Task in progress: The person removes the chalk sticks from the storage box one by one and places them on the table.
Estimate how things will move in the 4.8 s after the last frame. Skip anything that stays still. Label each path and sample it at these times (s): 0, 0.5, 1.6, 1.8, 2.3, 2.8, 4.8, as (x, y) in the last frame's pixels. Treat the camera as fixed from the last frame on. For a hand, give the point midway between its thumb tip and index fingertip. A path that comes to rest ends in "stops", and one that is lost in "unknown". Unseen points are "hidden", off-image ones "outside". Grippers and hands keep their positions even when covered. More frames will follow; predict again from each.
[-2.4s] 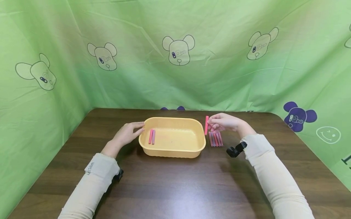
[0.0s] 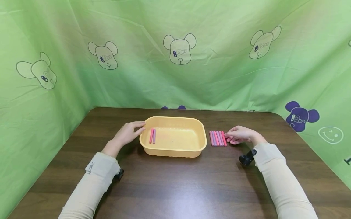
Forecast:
right hand: (234, 137) (227, 130) (191, 122) (187, 122) (179, 124) (172, 126) (164, 135)

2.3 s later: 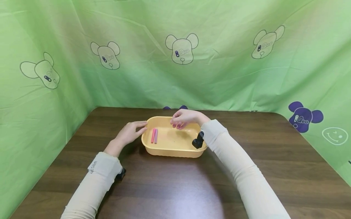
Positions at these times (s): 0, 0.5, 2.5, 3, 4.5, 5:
light purple chalk stick: (156, 136) (156, 136) (158, 137) (161, 134) (177, 127) (186, 127)
right hand: (181, 124) (174, 126) (166, 135) (168, 132) (187, 124) (196, 125)

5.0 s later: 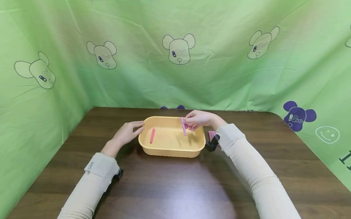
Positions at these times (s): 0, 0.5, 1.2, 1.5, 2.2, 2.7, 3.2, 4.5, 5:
light purple chalk stick: (183, 127) (193, 127) (207, 127) (214, 128) (225, 134) (227, 137) stops
right hand: (193, 124) (203, 126) (217, 125) (224, 127) (236, 132) (237, 135) (235, 136) (214, 124) (196, 122)

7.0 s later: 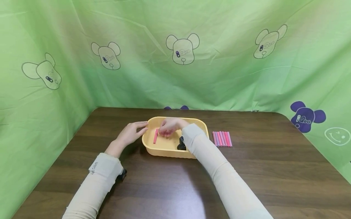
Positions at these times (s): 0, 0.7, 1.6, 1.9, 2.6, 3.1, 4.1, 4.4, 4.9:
coral pink chalk stick: (156, 136) (155, 137) (158, 137) (159, 137) (163, 129) (169, 127) (186, 125) (193, 125) (201, 126)
right hand: (169, 134) (167, 134) (166, 137) (167, 137) (171, 128) (178, 126) (197, 123) (203, 123) (212, 125)

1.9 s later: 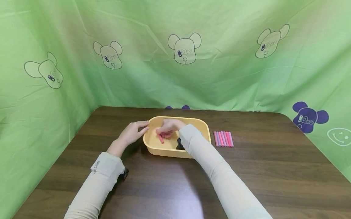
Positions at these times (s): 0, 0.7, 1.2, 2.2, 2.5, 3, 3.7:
coral pink chalk stick: (160, 136) (165, 129) (170, 127) (188, 124) (194, 124) (203, 126) (216, 129)
right hand: (168, 137) (173, 128) (180, 126) (198, 123) (204, 123) (214, 125) (226, 129)

